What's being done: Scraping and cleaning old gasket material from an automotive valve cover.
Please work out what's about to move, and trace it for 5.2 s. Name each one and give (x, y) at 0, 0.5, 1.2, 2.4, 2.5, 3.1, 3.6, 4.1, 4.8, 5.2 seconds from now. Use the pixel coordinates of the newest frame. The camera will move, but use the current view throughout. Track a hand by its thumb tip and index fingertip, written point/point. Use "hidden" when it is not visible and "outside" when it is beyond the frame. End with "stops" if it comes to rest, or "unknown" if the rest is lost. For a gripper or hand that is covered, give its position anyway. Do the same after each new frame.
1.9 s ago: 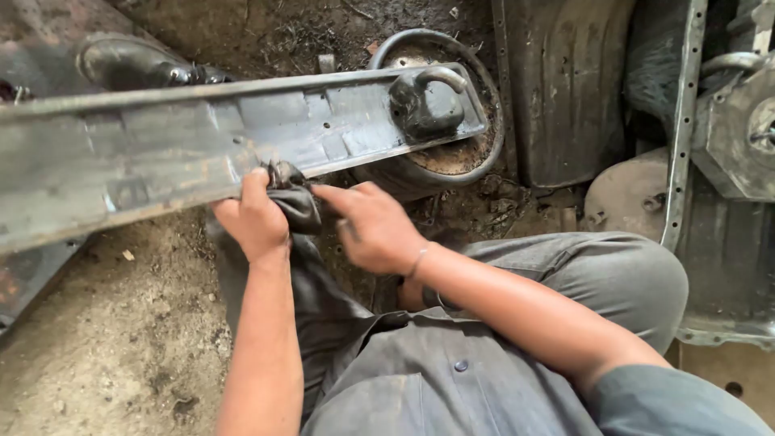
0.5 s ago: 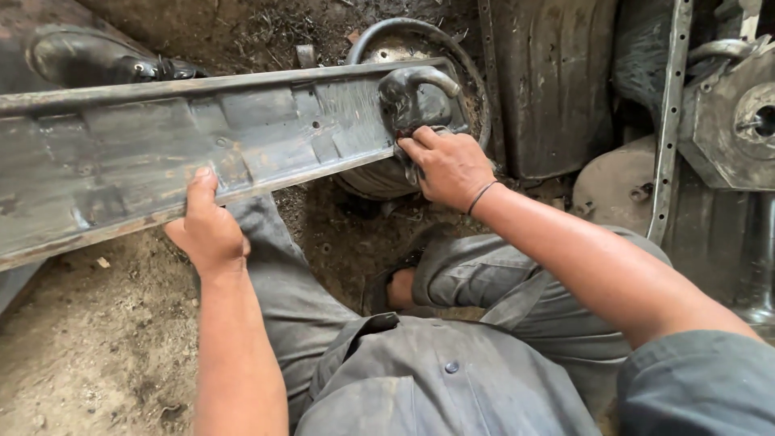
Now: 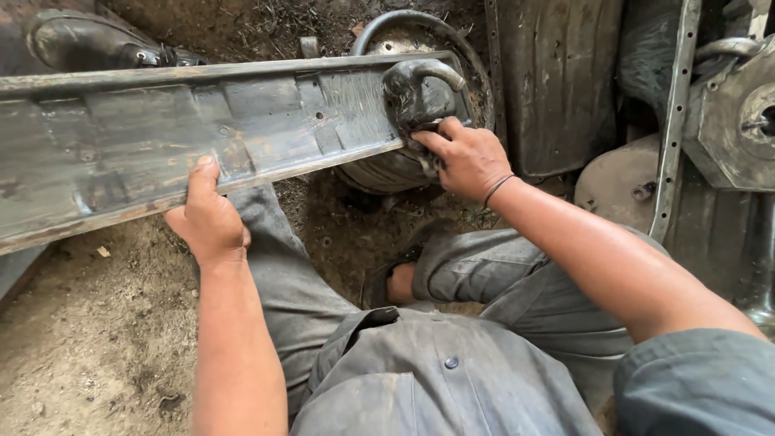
long metal valve cover: (200, 136) (194, 138) (194, 132) (201, 127) (204, 127) (209, 131) (205, 135) (205, 132) (188, 139) (184, 141)
dirty grey rag: (431, 151) (454, 140) (469, 121) (469, 121) (469, 121) (498, 133) (484, 136) (492, 130) (459, 143) (447, 147)
flat metal scraper blade: (430, 124) (452, 111) (478, 97) (505, 122) (507, 123) (459, 163) (476, 185) (500, 164) (406, 115) (414, 120)
left hand: (205, 163)/(196, 150) (203, 162)/(204, 156) (192, 160)/(207, 162) (198, 161)/(202, 157) (203, 168)/(203, 158) (202, 166)/(198, 152) (203, 166)/(190, 149) (204, 164)/(202, 155) (202, 163)/(201, 155) (197, 165)/(184, 149)
right hand: (439, 161)/(416, 134) (442, 150)/(429, 132) (517, 62)/(508, 75) (566, 91)/(555, 94) (551, 101)/(549, 103) (458, 191)/(471, 180) (491, 199)/(478, 191) (463, 185)/(477, 176) (406, 138)/(412, 122) (426, 141)/(424, 121)

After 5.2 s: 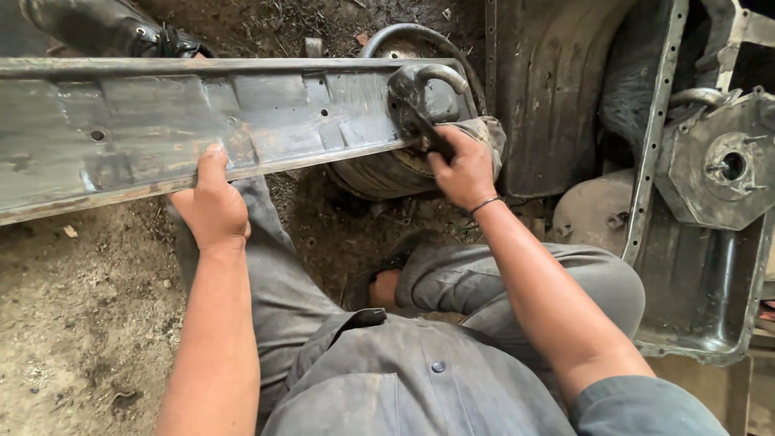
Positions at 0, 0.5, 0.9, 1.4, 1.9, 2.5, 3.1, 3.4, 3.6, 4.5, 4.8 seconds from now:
long metal valve cover: (203, 126) (204, 124) (204, 125) (208, 108) (202, 93) (202, 94) (189, 94) (185, 95) (185, 97) (205, 95) (220, 102)
dirty grey rag: (483, 138) (483, 138) (483, 138) (483, 138) (483, 138) (483, 138) (440, 216) (375, 203) (372, 202) (444, 188) (502, 163)
flat metal scraper blade: (425, 130) (422, 139) (420, 154) (420, 158) (407, 163) (446, 160) (455, 158) (404, 119) (380, 113) (522, 101) (562, 72)
left hand: (214, 151)/(201, 134) (217, 150)/(215, 140) (214, 151)/(205, 136) (215, 139)/(216, 131) (208, 121)/(199, 108) (208, 121)/(204, 113) (203, 123)/(200, 113) (202, 123)/(197, 108) (200, 125)/(200, 114) (223, 127)/(224, 120) (231, 128)/(225, 116)
right hand: (435, 151)/(434, 132) (438, 158)/(438, 148) (443, 171)/(438, 159) (436, 169)/(430, 142) (433, 177)/(416, 151) (466, 178)/(458, 163) (458, 187)/(457, 174) (415, 129)/(414, 110) (405, 135)/(399, 117) (502, 130)/(507, 127) (525, 95)/(530, 93)

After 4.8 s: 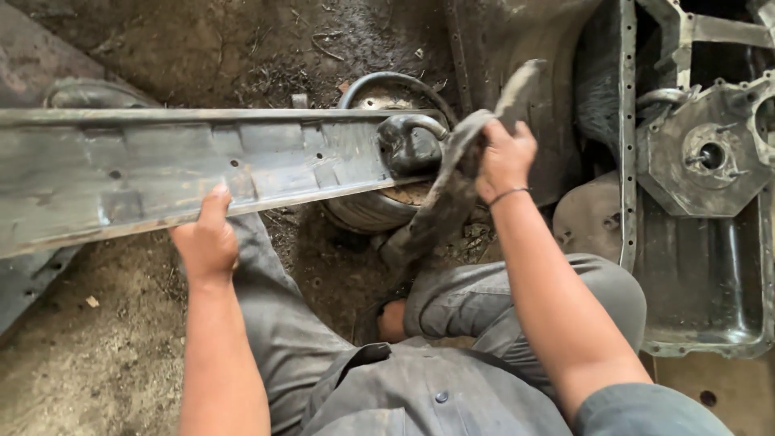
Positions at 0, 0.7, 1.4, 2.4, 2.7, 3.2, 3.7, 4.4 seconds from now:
long metal valve cover: (208, 167) (199, 147) (192, 140) (193, 153) (202, 152) (198, 153) (192, 156) (183, 153)
dirty grey rag: (446, 194) (429, 198) (433, 188) (442, 174) (431, 181) (459, 169) (453, 172) (459, 158)
flat metal scraper blade: (517, 94) (442, 105) (450, 128) (422, 184) (419, 186) (450, 183) (456, 187) (472, 199)
left hand: (221, 189)/(214, 179) (204, 176)/(205, 172) (198, 166)/(195, 156) (209, 174)/(209, 168) (209, 177)/(206, 166) (208, 180)/(209, 174) (202, 180)/(193, 166) (134, 176)/(136, 177)
right hand: (488, 119)/(492, 116) (439, 130)/(448, 128) (451, 148)/(455, 146) (450, 203)/(439, 192) (446, 194)/(445, 193) (474, 205)/(462, 187) (475, 202)/(466, 189) (489, 212)/(481, 196)

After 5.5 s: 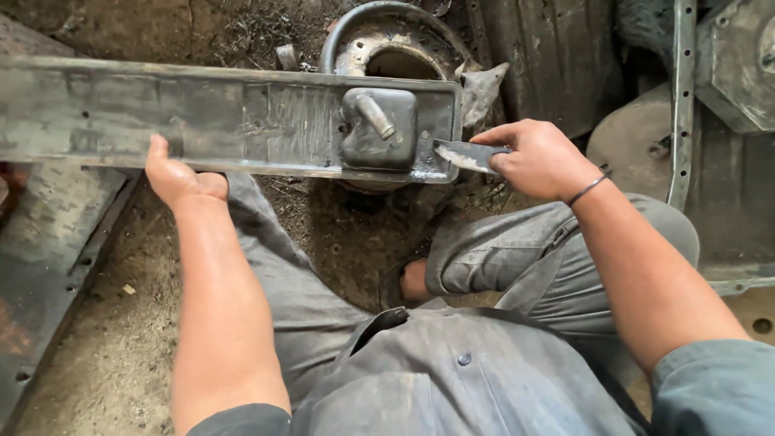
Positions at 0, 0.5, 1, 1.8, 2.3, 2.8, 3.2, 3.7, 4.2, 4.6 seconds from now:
long metal valve cover: (194, 119) (186, 126) (183, 126) (182, 129) (192, 124) (186, 130) stops
flat metal scraper blade: (470, 156) (469, 158) (466, 165) (447, 185) (430, 186) (450, 186) (451, 183) (420, 190) (415, 188) (436, 175)
left hand: (155, 136)/(174, 119) (217, 145)/(228, 137) (269, 154)/(262, 162) (267, 152)/(258, 162) (272, 153)/(270, 168) (269, 157)/(270, 168) (268, 157)/(261, 165) (270, 156)/(258, 159) (266, 158)/(256, 158) (268, 158)/(260, 163)
right hand: (495, 161)/(477, 143) (496, 159)/(481, 141) (497, 159)/(484, 146) (478, 184)/(466, 170) (458, 187)/(447, 175) (478, 183)/(464, 170) (481, 180)/(467, 168) (451, 185)/(439, 174) (446, 182)/(433, 169) (472, 167)/(459, 155)

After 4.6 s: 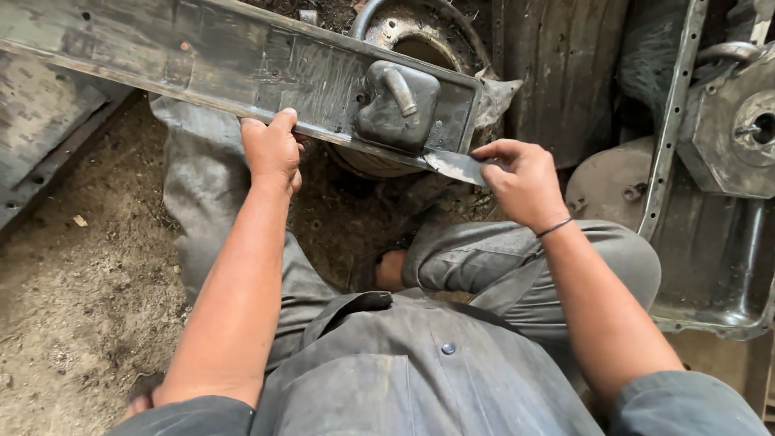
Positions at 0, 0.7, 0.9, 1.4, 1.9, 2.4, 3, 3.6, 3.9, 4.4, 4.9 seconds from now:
long metal valve cover: (211, 55) (208, 58) (216, 56) (314, 84) (297, 81) (282, 76) (210, 62) stops
flat metal scraper blade: (458, 167) (474, 161) (463, 163) (506, 154) (499, 164) (486, 171) (483, 145) (460, 147) (455, 156) (453, 166) (454, 162)
left hand: (291, 111)/(279, 114) (292, 114)/(279, 110) (304, 111)/(298, 122) (326, 115)/(321, 118) (314, 116)/(311, 121) (316, 119)/(312, 123) (293, 115)/(282, 122) (286, 113)/(275, 111) stops
right hand: (495, 167)/(484, 153) (508, 161)/(497, 145) (500, 160)/(492, 145) (508, 157)/(500, 148) (522, 162)/(514, 156) (518, 170)/(510, 156) (512, 148)/(503, 133) (491, 146)/(481, 134) (486, 155)/(477, 145) stops

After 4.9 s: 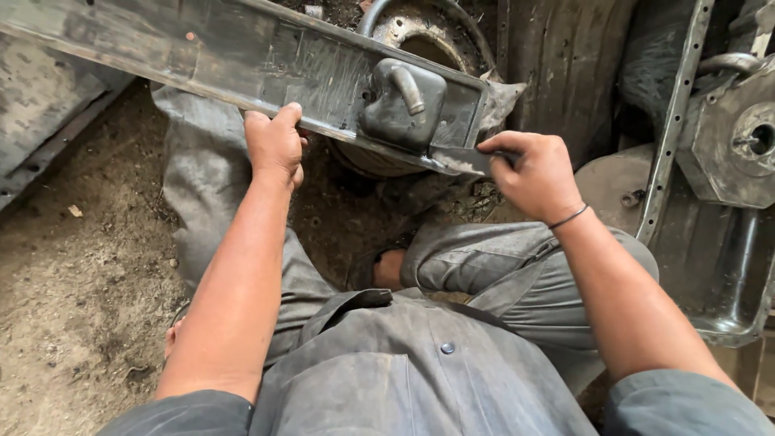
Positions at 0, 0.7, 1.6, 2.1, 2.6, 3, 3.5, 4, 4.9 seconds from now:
long metal valve cover: (218, 46) (222, 47) (218, 46) (217, 49) (234, 51) (251, 50) (243, 49) (235, 46) (229, 47)
dirty grey rag: (501, 104) (501, 104) (501, 104) (501, 104) (501, 104) (517, 129) (429, 196) stops
flat metal scraper blade: (464, 160) (500, 136) (474, 159) (480, 164) (551, 114) (503, 86) (528, 93) (499, 160) (468, 157)
left hand: (296, 103)/(285, 104) (296, 104)/(283, 102) (296, 104)/(282, 105) (295, 105)/(280, 101) (298, 104)/(290, 118) (303, 106)/(296, 121) (302, 105)/(287, 116) (299, 101)/(287, 112) (299, 103)/(287, 105)
right hand: (498, 159)/(485, 146) (530, 130)/(518, 120) (508, 153)/(495, 142) (514, 158)/(501, 147) (574, 129)/(577, 107) (508, 90)/(508, 77) (555, 95)/(551, 84) (527, 167)/(517, 149) (507, 158)/(494, 142)

